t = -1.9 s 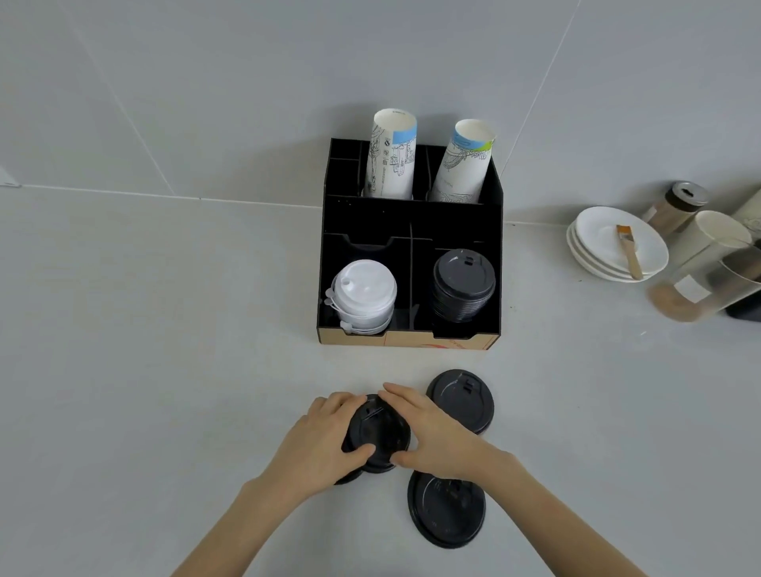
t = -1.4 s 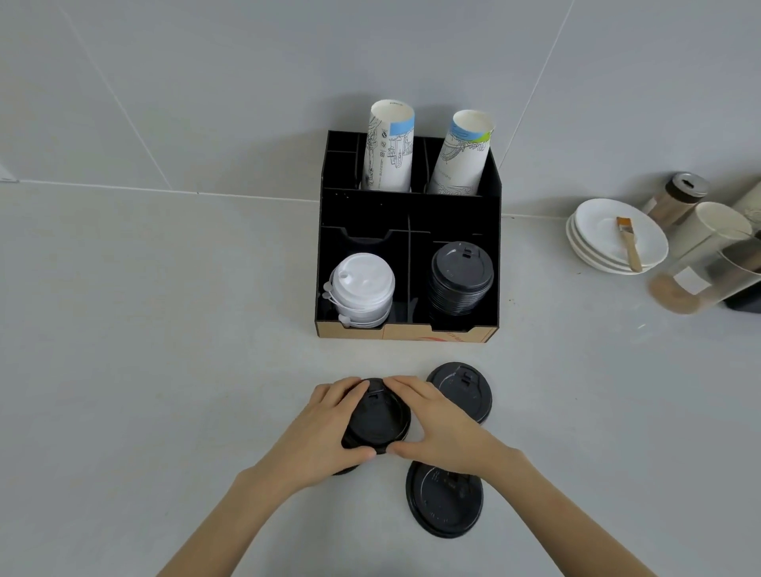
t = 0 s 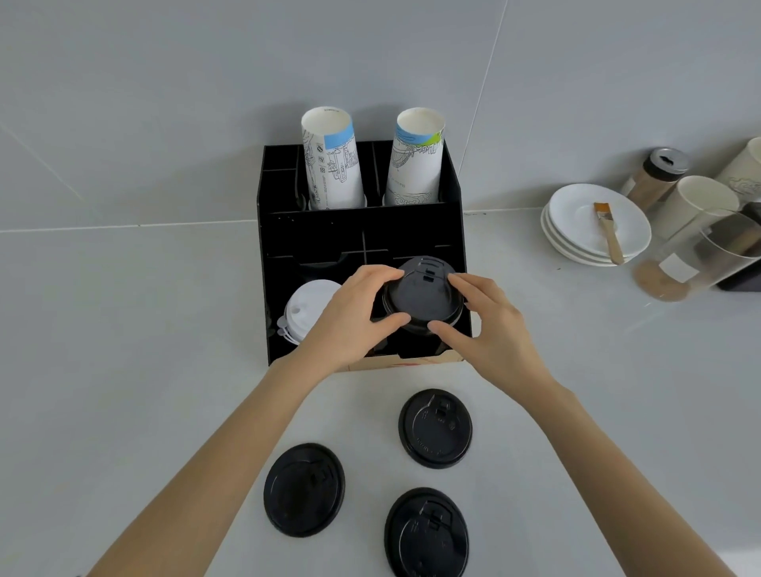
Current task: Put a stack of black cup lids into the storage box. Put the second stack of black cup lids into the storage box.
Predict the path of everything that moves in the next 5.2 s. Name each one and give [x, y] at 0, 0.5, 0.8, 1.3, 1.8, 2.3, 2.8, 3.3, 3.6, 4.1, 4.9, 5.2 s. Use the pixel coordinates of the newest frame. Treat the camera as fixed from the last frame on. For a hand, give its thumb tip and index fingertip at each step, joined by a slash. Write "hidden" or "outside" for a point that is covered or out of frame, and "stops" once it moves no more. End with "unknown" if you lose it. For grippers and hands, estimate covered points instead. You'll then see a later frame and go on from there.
stack of black cup lids: [424, 294] [427, 277] [427, 282] [430, 285] [430, 288] [430, 288] [430, 288] [430, 288] [430, 288] hidden hidden hidden
stack of black cup lids: [435, 428] [435, 428] [435, 428] [435, 428] [435, 428] [434, 428] [435, 397] [430, 382] [431, 366] [431, 299] [429, 277] [430, 282]
left hand: [408, 310]/[402, 264] [418, 295]/[410, 254] [419, 301]/[411, 261] [418, 311]/[409, 266] [421, 406]/[412, 357] [422, 443]/[413, 390] [425, 424]/[412, 356] [421, 407]/[410, 339] [420, 392]/[407, 323] [421, 328]/[404, 261] [417, 301]/[404, 247] [419, 306]/[406, 253]
right hand: [430, 320]/[447, 271] [430, 296]/[450, 256] [429, 304]/[450, 261] [440, 317]/[457, 266] [454, 418]/[467, 361] [446, 454]/[454, 393] [447, 425]/[454, 363] [445, 407]/[452, 346] [446, 392]/[455, 334] [448, 327]/[455, 272] [439, 301]/[449, 254] [440, 304]/[450, 259]

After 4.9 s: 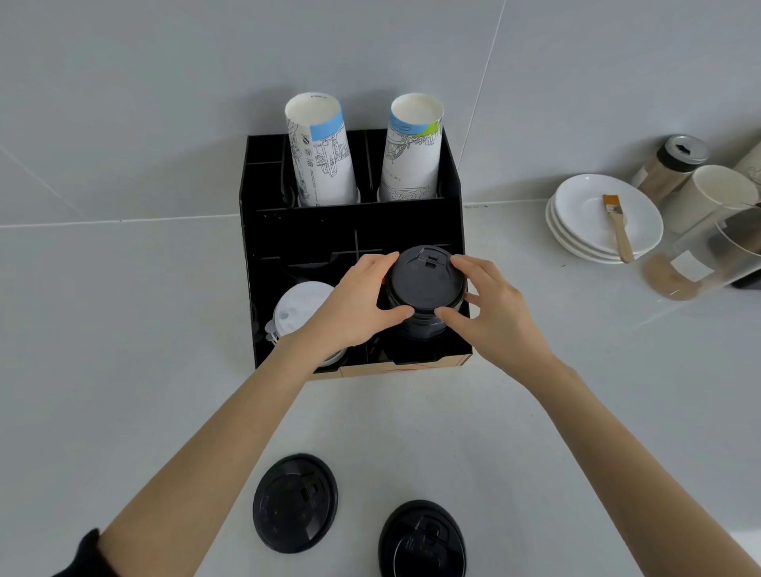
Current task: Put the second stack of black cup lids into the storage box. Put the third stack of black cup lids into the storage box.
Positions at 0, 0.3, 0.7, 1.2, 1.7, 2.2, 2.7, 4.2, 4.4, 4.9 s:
stack of black cup lids: [422, 547] [422, 547] [422, 547] [422, 547] [422, 547] [422, 547] [426, 543] [423, 370] [426, 344] [432, 287]
left hand: [413, 307]/[399, 247] [415, 312]/[401, 253] [410, 315]/[397, 256] [404, 364]/[391, 299] [401, 477]/[393, 403] [405, 555]/[400, 477] [412, 568]/[413, 495] [409, 397]/[398, 320] [413, 366]/[400, 297] [424, 308]/[415, 253]
right hand: [437, 307]/[448, 256] [438, 310]/[449, 261] [438, 312]/[451, 258] [446, 357]/[457, 295] [442, 466]/[451, 398] outside/[435, 487] outside/[439, 495] [432, 407]/[443, 340] [437, 377]/[447, 312] [444, 318]/[458, 265]

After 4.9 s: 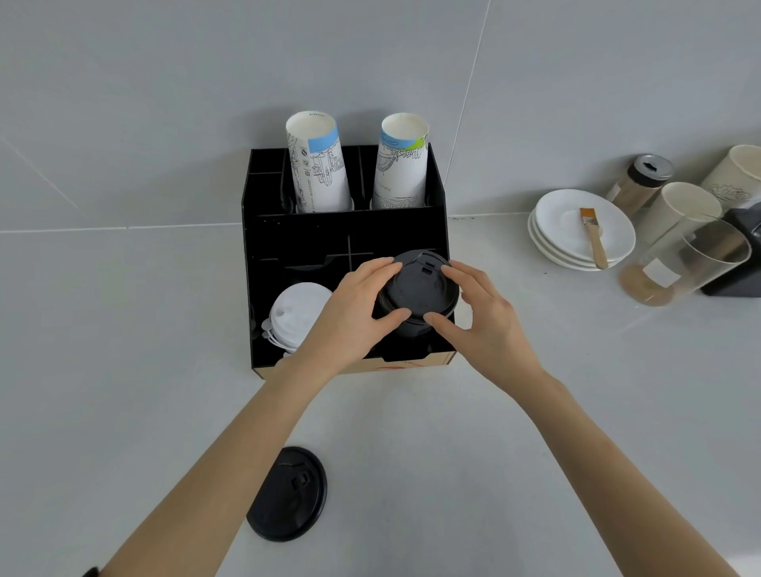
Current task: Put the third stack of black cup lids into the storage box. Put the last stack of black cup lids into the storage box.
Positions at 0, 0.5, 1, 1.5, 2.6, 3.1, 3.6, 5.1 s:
stack of black cup lids: [288, 494] [288, 494] [288, 494] [288, 494] [288, 494] [287, 489] [289, 465] [413, 279]
left hand: [409, 304]/[401, 254] [408, 302]/[395, 254] [408, 306]/[395, 258] [378, 327]/[368, 278] [267, 497]/[249, 443] [274, 491]/[259, 441] [278, 477]/[261, 426] [414, 308]/[380, 263]
right hand: [428, 312]/[441, 264] [419, 304]/[432, 261] [420, 307]/[433, 263] [407, 318]/[421, 266] [298, 520]/[300, 446] [302, 507]/[302, 443] [309, 484]/[307, 430] [429, 304]/[432, 253]

